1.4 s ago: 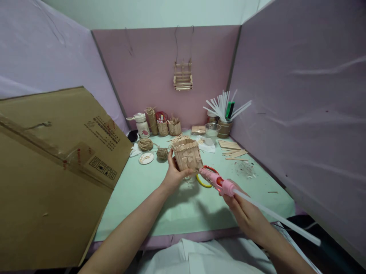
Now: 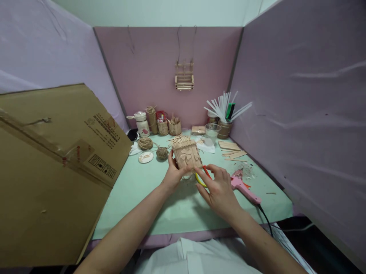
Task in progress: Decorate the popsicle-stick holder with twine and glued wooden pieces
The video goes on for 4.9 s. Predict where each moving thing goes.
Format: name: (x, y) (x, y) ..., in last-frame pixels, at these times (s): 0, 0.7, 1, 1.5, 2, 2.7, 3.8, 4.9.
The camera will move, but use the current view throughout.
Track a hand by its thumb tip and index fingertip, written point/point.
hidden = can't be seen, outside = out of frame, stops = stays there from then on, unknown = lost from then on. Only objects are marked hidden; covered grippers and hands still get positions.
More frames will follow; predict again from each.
twine-trimmed popsicle-stick holder: (188, 156) (188, 157) (188, 157) (189, 156) (189, 157) (190, 159) (190, 158) (199, 160)
left hand: (192, 165)/(175, 148) (191, 164)/(178, 150) (191, 164)/(180, 150) (192, 164)/(182, 151) (193, 165)/(181, 151) (194, 168)/(178, 150) (192, 164)/(180, 152) (135, 143)/(132, 141)
right hand: (198, 182)/(196, 167) (197, 180)/(195, 166) (197, 180)/(196, 164) (200, 177)/(197, 169) (199, 178)/(196, 166) (201, 180)/(201, 165) (197, 183)/(196, 167) (198, 175)/(209, 152)

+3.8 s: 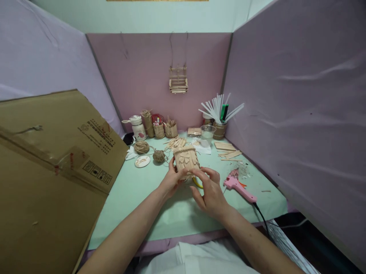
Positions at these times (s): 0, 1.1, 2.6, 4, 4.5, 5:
twine-trimmed popsicle-stick holder: (186, 161) (196, 162) (148, 173) stops
left hand: (188, 167)/(177, 155) (130, 148)/(128, 147) (154, 190)/(130, 163) unknown
right hand: (194, 186)/(192, 170) (195, 178)/(205, 154) (210, 137)/(208, 137) (178, 136)/(178, 136) (174, 141)/(175, 140) (177, 139)/(176, 138)

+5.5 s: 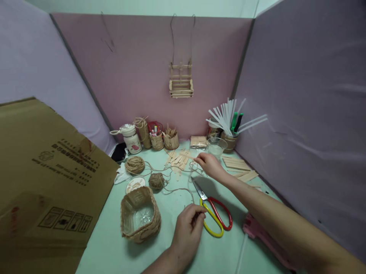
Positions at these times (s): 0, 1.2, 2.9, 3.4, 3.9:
left hand: (203, 214)/(208, 215) (211, 233)/(218, 234) unknown
right hand: (194, 158)/(196, 164) (184, 166)/(189, 159) (183, 158)/(190, 154) unknown

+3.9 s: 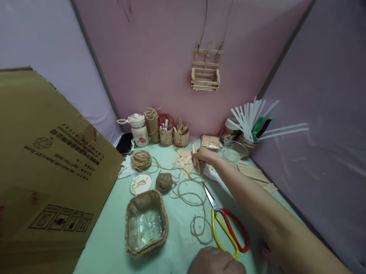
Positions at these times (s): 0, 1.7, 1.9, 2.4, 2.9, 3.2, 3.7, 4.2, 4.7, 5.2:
pink hot glue gun: (269, 256) (269, 256) (269, 256) (269, 256) (269, 256) (269, 256) (269, 256) (269, 256) (273, 254) (291, 240)
wooden popsicle stick: hidden hidden (196, 148) (247, 140) (235, 148) (237, 149) (247, 142) (238, 145) (238, 152) (248, 142)
right hand: (191, 156)/(193, 155) (183, 153)/(185, 152) (204, 146)/(200, 148) (256, 139)/(252, 140) (245, 146)/(241, 148) (247, 147)/(243, 148) (266, 140)/(259, 140) (276, 158)/(273, 154) outside/(291, 267) (299, 257)/(298, 245)

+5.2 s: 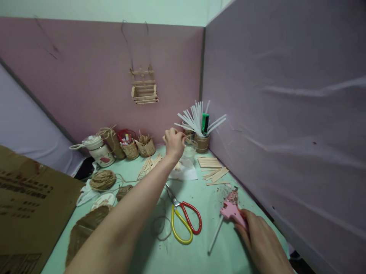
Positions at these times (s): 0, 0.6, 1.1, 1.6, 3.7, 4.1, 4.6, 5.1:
red and yellow scissors: (178, 207) (178, 207) (178, 207) (178, 207) hidden outside outside outside
wooden popsicle stick: (191, 141) (188, 176) (183, 237) outside (181, 224) outside outside outside
left hand: (184, 137)/(184, 138) (178, 151)/(179, 151) (174, 267)/(181, 258) outside/(168, 272) (175, 210)/(173, 215) outside outside outside
right hand: (236, 224)/(238, 214) (236, 219)/(240, 202) (184, 216)/(188, 222) (173, 248)/(179, 255) unknown

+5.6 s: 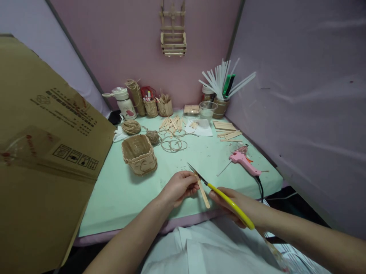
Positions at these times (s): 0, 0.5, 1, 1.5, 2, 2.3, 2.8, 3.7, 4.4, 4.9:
red and yellow scissors: (210, 186) (209, 185) (209, 185) (210, 188) (227, 166) (220, 161) (219, 168) (210, 191) (210, 191) (218, 161)
wooden popsicle stick: (203, 193) (202, 190) (202, 189) (198, 191) (199, 181) (201, 188) (196, 189) (198, 192) (199, 192) (184, 163)
left hand: (201, 178)/(200, 180) (200, 177)/(199, 179) (201, 179)/(198, 179) (197, 179)/(196, 181) (188, 180)/(186, 182) (194, 186)/(193, 188) (202, 178)/(198, 180) (200, 178)/(198, 181) (199, 179)/(198, 181) (186, 162)/(186, 165)
right hand: (207, 191)/(218, 203) (204, 192)/(217, 203) (204, 195)/(217, 204) (206, 195)/(220, 206) (210, 179)/(217, 181) (210, 180)/(218, 176) (210, 177)/(223, 185) (206, 200)/(218, 211) (203, 198)/(222, 212) (211, 176)/(221, 179)

